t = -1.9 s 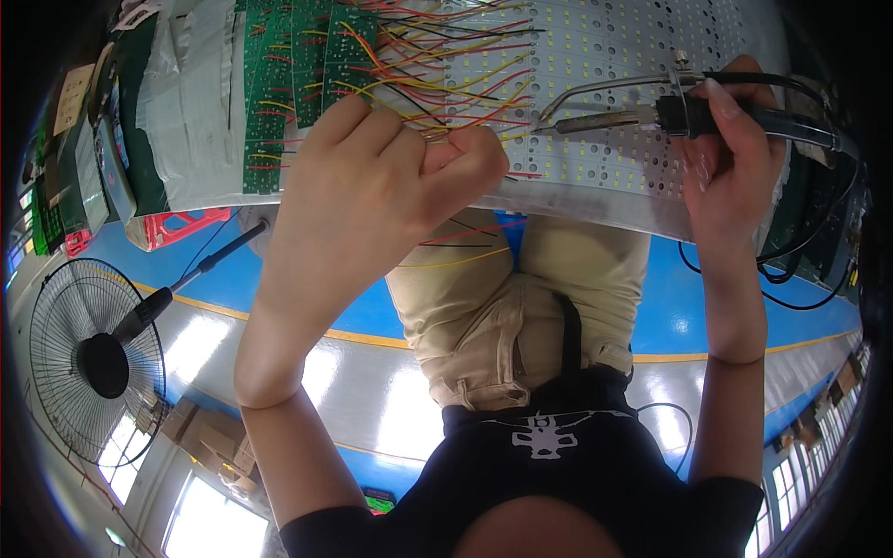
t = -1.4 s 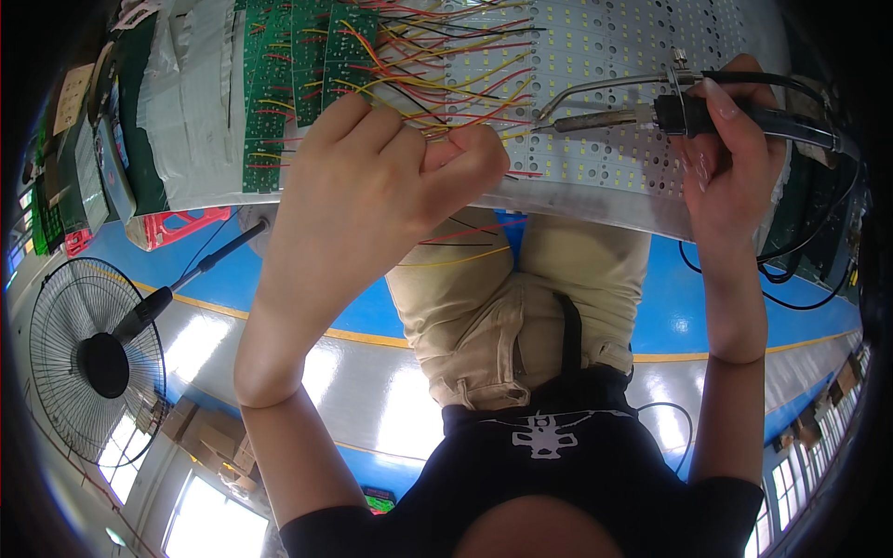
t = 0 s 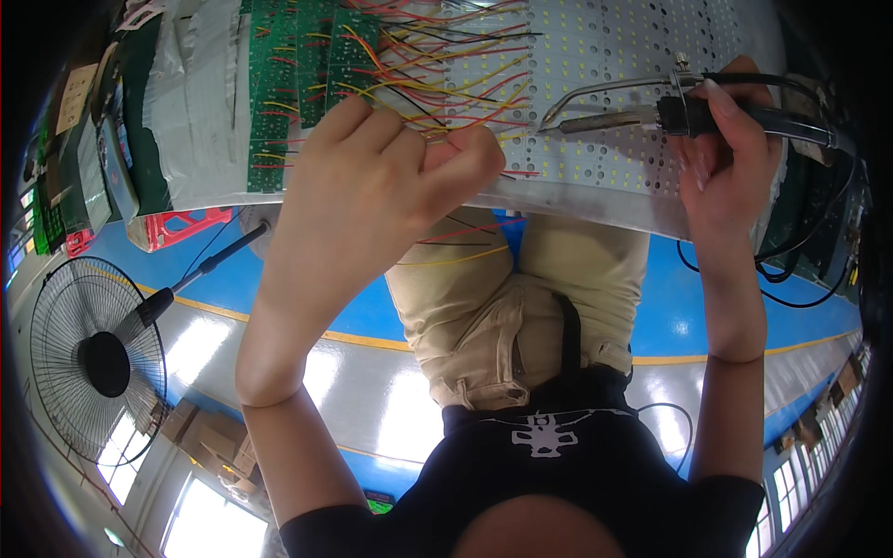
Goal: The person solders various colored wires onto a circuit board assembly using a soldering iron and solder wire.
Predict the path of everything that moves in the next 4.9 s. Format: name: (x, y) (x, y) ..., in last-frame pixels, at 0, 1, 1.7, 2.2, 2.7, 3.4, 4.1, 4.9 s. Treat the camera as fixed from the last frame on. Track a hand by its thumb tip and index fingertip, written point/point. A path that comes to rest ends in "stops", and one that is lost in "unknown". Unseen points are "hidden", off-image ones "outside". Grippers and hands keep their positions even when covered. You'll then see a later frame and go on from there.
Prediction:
green circuit board strip with colored wires: (350, 74) (349, 118) (346, 109) (348, 97) stops
left hand: (430, 169)/(465, 142) (409, 214)/(409, 198) (434, 187)/(436, 176) (447, 169)/(446, 163) (446, 154)/(448, 151) unknown
right hand: (711, 88)/(704, 101) (711, 84)/(705, 94) (708, 87)/(704, 100) (713, 88)/(694, 94) (705, 97)/(692, 104) (702, 110)/(687, 92) (714, 102)/(691, 98) (705, 115)/(689, 101)

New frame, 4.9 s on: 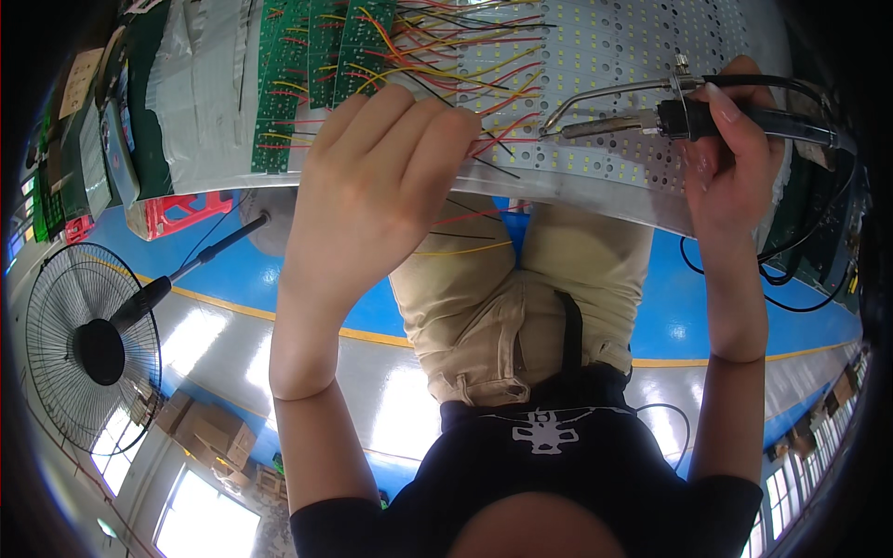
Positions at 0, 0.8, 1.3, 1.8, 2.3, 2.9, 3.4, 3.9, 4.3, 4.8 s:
green circuit board strip with colored wires: (360, 75) (360, 77) (360, 77) (360, 77) (360, 77) (361, 77) (362, 74) (356, 92) (356, 92) (352, 120)
right hand: (712, 113)/(697, 99) (725, 100)/(704, 103) (710, 99)/(695, 97) (713, 98)/(695, 95) (711, 111)/(695, 91) (717, 110)/(698, 102) (703, 119)/(704, 92) (730, 96)/(710, 93) stops

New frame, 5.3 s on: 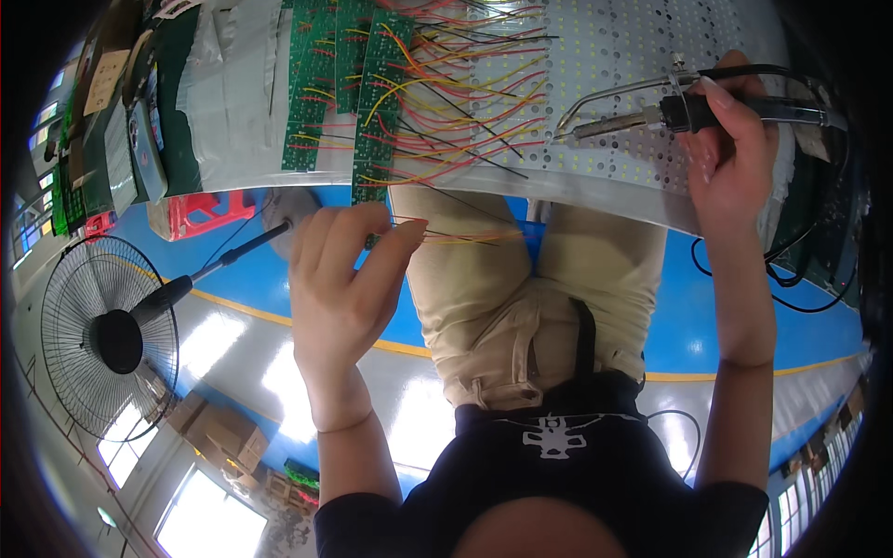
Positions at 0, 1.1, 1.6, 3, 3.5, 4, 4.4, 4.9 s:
soldering iron with solder feed tube: (684, 113) (684, 117) (682, 121) (674, 128) (674, 130) (682, 130) (681, 128) (684, 122)
green circuit board strip with colored wires: (377, 123) (387, 120) (386, 111) (391, 102) stops
left hand: (400, 245)/(410, 227) (494, 235)/(504, 226) (492, 186)/(498, 191) (507, 166)/(496, 176) (507, 166)/(495, 180) (510, 165)/(495, 182) (512, 167)/(493, 183) (505, 177)/(493, 182)
right hand: (716, 90)/(698, 90) (718, 91)/(698, 96) (718, 94)/(697, 99) (703, 119)/(682, 101) (709, 110)/(700, 114) (704, 122)/(693, 98) (705, 122)/(694, 90) (716, 100)/(708, 105)

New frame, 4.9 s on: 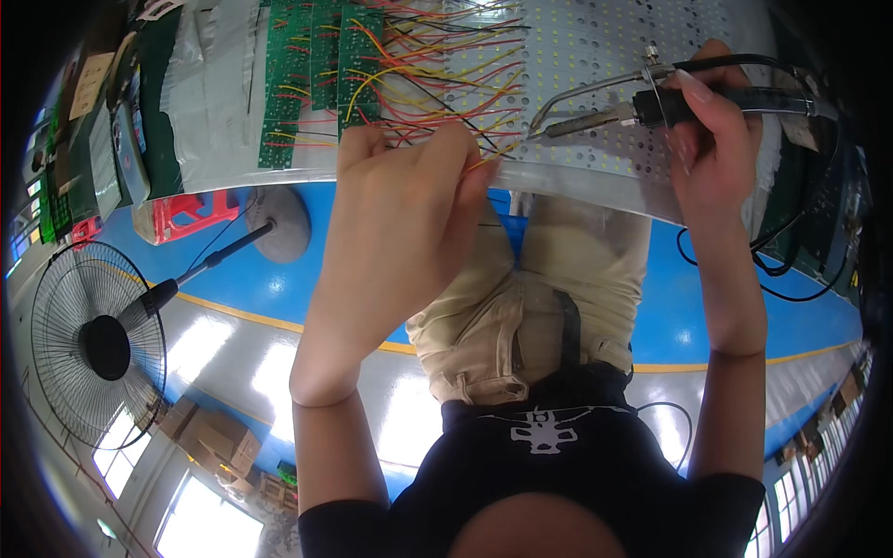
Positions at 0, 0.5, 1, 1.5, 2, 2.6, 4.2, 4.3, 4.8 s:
soldering iron with solder feed tube: (659, 106) (717, 113) (712, 114) (725, 108) (719, 119) (720, 132) (674, 151) stops
green circuit board strip with colored wires: (360, 100) (363, 98) (387, 97) (418, 103) (414, 100) (401, 101) (384, 116) stops
left hand: (476, 168)/(464, 173) (469, 158)/(468, 161) (476, 191)/(484, 165) (500, 190)/(504, 169) (510, 210)/(518, 190) (488, 181)/(502, 162) (479, 198)/(500, 164) stops
right hand: (691, 83)/(683, 88) (762, 103)/(723, 84) (739, 103)/(721, 101) (762, 102)/(735, 96) (754, 117)/(730, 103) (752, 124)/(739, 122) (694, 132)/(697, 145) (694, 132)/(698, 144) (703, 131)/(698, 140)

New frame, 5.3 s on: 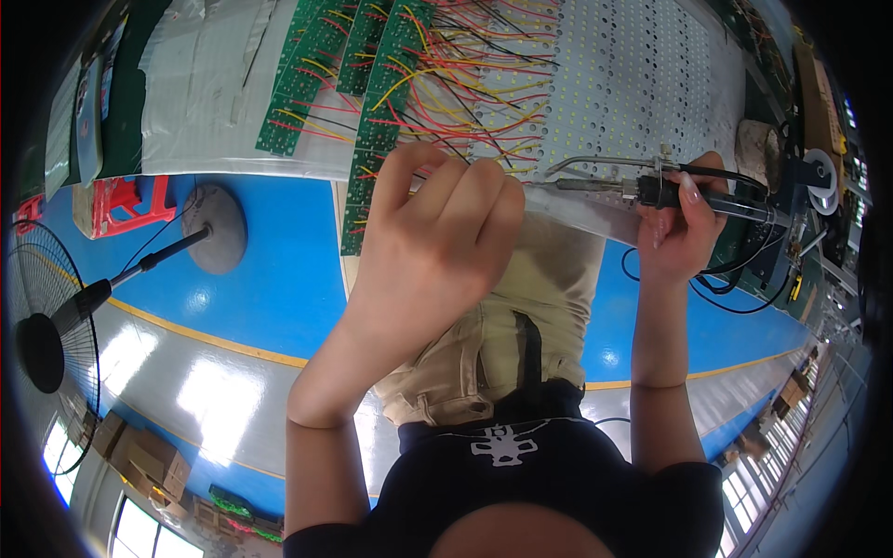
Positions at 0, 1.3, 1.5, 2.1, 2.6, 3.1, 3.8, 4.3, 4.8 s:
soldering iron with solder feed tube: (659, 193) (682, 169) (657, 147) (649, 146) (604, 129) (607, 148) (621, 161) (641, 189) (672, 193)
right hand: (684, 182)/(677, 189) (708, 159)/(700, 165) (689, 153)/(684, 150) (659, 150)/(662, 156) (631, 132)/(626, 138) (604, 139)/(604, 150) (624, 150)/(627, 155) (662, 175)/(661, 185) (699, 186)/(690, 194)

